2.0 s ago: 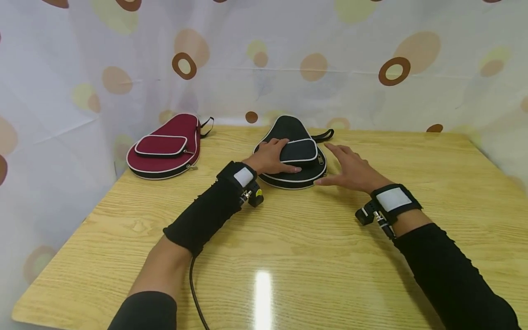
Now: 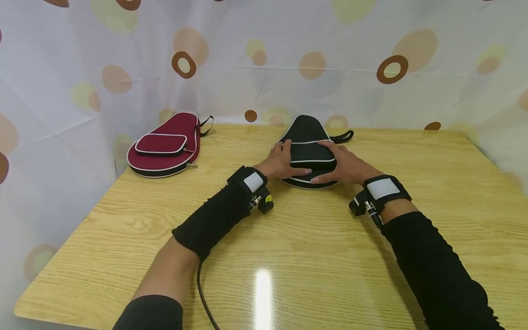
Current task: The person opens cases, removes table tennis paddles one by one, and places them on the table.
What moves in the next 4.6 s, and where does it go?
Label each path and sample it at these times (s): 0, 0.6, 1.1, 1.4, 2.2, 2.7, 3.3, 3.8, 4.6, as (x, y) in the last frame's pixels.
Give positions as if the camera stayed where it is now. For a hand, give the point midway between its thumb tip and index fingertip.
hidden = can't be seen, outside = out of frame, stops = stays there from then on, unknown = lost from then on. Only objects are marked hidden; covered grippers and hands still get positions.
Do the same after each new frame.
black paddle case with white piping: (309, 155) (310, 158) (310, 163) (310, 164) (311, 165) (310, 166) (311, 166) (311, 168) (312, 172)

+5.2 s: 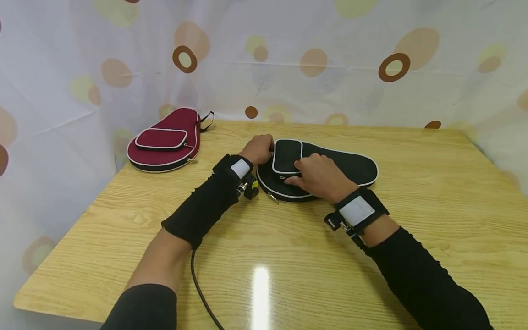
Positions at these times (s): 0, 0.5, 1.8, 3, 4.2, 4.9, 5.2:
left hand: (277, 150) (279, 150) (277, 202) (269, 196) (273, 195) (275, 196) (276, 198)
right hand: (299, 181) (299, 181) (285, 154) (289, 161) (301, 168) (306, 169) (308, 169)

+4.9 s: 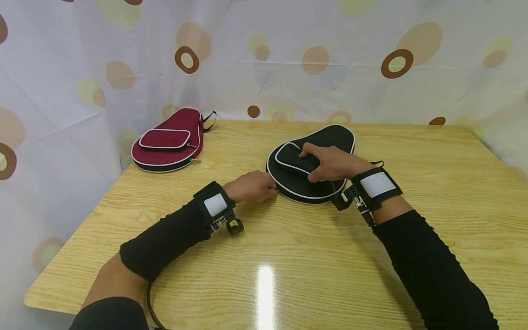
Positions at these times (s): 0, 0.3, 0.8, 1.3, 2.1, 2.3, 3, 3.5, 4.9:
right hand: (308, 168) (310, 168) (313, 167) (320, 164) (305, 164) (300, 158) (300, 166) (305, 168) (320, 177)

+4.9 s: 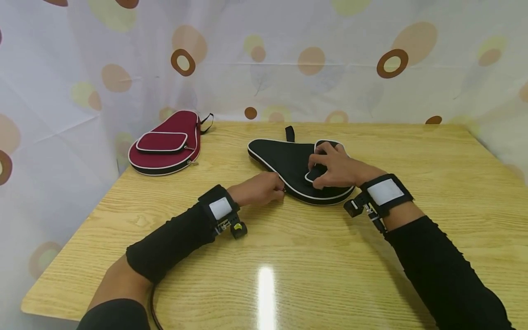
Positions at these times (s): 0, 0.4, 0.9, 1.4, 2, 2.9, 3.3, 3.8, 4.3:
black paddle case with white piping: (305, 169) (305, 169) (306, 168) (307, 168) (308, 167) (311, 164) (314, 162) (318, 160) (322, 158)
right hand: (317, 177) (312, 175) (311, 162) (315, 163) (318, 163) (327, 162) (332, 159) (336, 156) (315, 152)

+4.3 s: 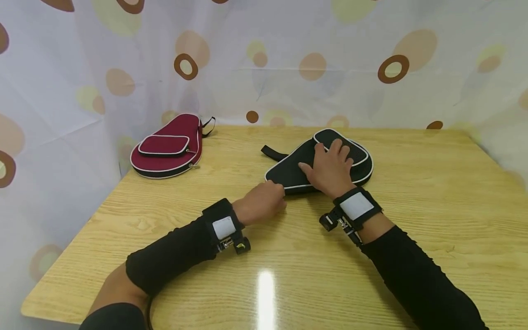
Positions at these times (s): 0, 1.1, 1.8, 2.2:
right hand: (315, 157) (305, 164) stops

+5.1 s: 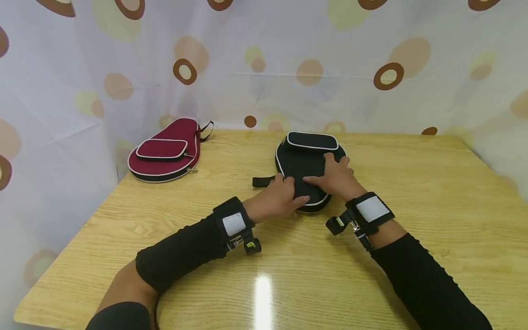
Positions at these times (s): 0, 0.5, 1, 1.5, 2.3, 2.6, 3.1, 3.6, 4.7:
black paddle case with white piping: (310, 171) (304, 159) (295, 164) (283, 167) (283, 172) (289, 173) stops
red table tennis paddle: hidden hidden (319, 156) (319, 156) (319, 156) (319, 156) (327, 157) (327, 157) (359, 131)
left hand: (303, 187) (309, 170) (281, 132) (248, 136) (274, 170) (280, 171) stops
right hand: (321, 165) (317, 132) (282, 147) (285, 180) (297, 187) (307, 186) (319, 181) (335, 175) (373, 154)

